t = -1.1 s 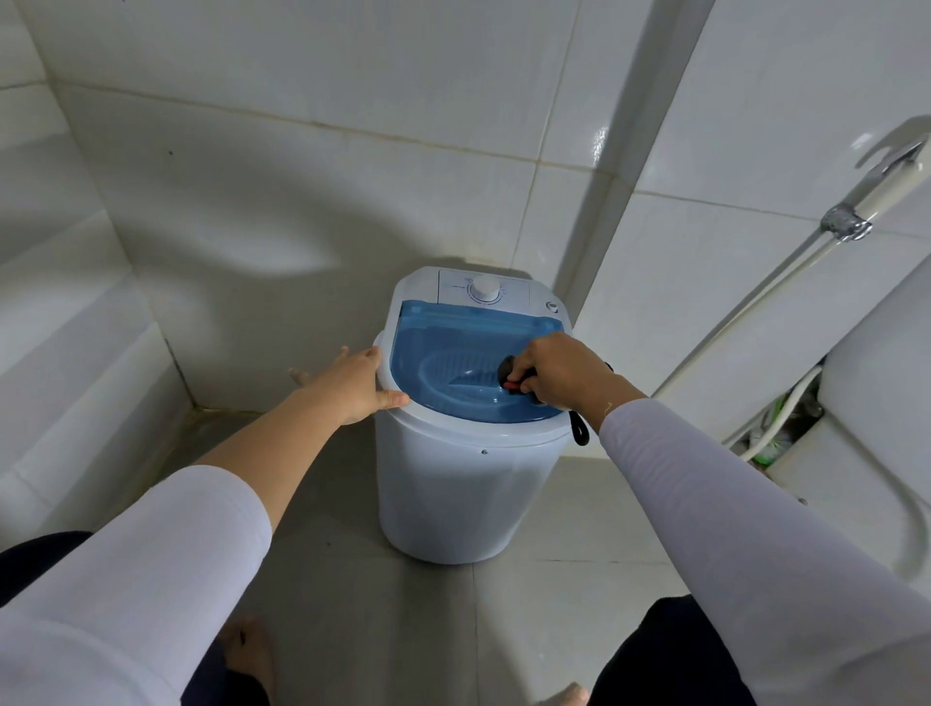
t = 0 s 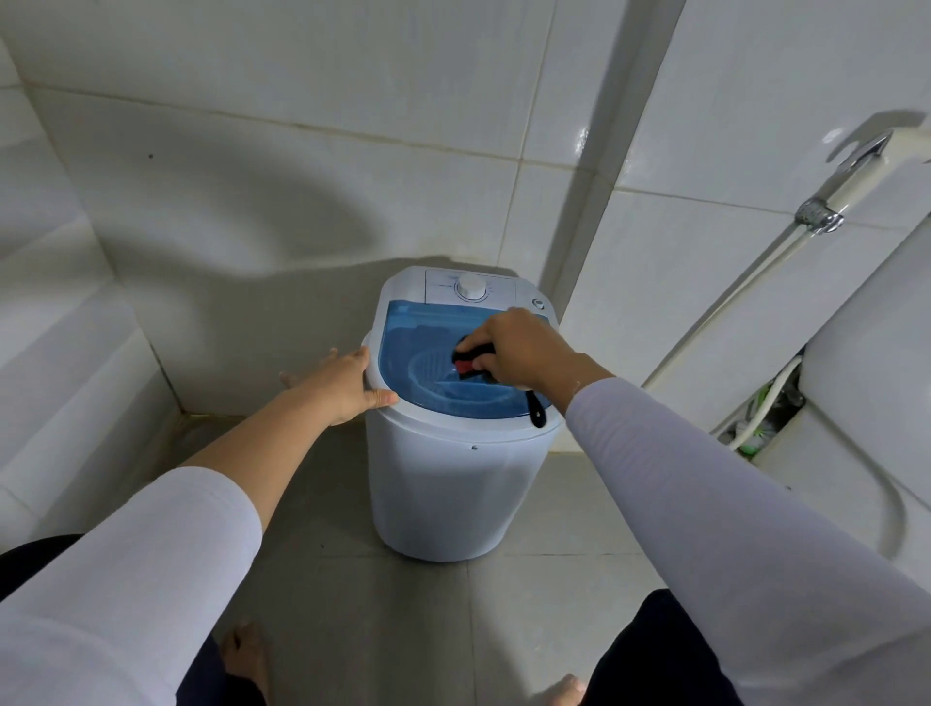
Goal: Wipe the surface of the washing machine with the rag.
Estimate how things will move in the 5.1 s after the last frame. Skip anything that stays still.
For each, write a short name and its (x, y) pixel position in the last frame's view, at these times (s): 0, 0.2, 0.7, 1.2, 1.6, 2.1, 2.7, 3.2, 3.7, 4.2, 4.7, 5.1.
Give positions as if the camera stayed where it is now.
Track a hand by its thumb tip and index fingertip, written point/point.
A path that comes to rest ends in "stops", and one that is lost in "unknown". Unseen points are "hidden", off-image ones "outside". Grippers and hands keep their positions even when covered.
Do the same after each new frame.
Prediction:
dark gray rag: (477, 364) (416, 381) (448, 398) (512, 401) (545, 393) (526, 338) (462, 367) (455, 364) (465, 369) (488, 374) (497, 371) (509, 364)
right hand: (476, 361)/(457, 347) (414, 375)/(395, 365) (447, 400)/(427, 388) (518, 405)/(500, 399) (555, 396)/(537, 392) (535, 344)/(516, 305) (464, 379)/(451, 350) (456, 373)/(441, 356) (461, 375)/(444, 365) (483, 382)/(461, 374) (500, 373)/(484, 370) (506, 338)/(494, 328)

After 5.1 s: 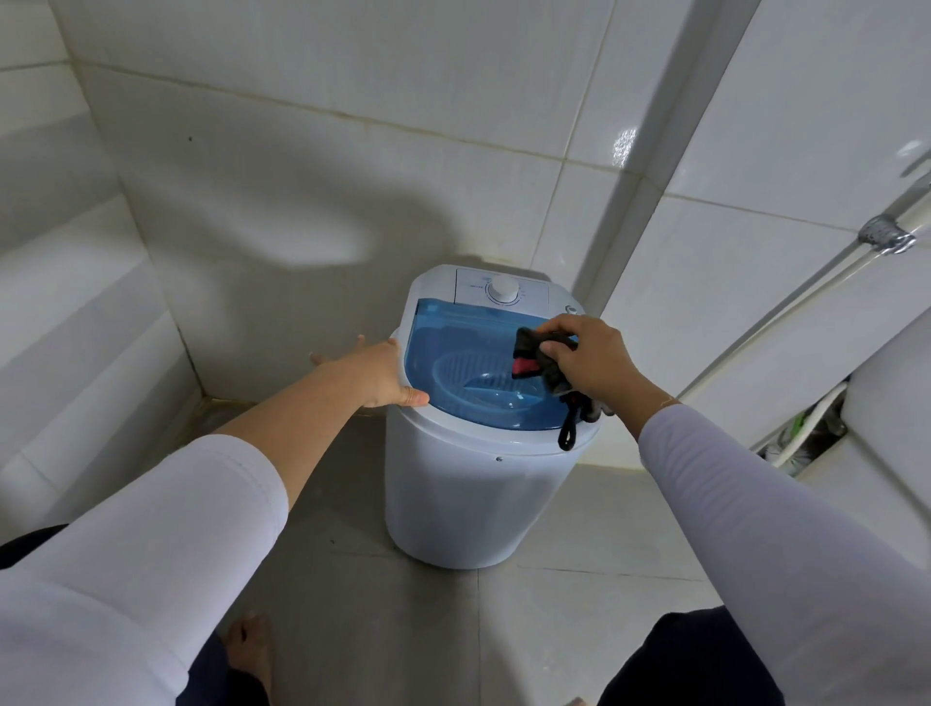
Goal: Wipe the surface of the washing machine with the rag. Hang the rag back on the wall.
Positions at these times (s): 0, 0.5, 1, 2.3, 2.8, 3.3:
dark gray rag: (550, 367) (540, 375) (551, 384) (279, 171) outside outside
left hand: (429, 394)/(395, 344) (463, 367)/(463, 336) (539, 369)/(513, 359) (251, 86)/(245, 89) outside outside
right hand: (549, 339)/(536, 327) (534, 332)/(533, 332) (543, 362)/(544, 362) (292, 104)/(288, 115) outside unknown

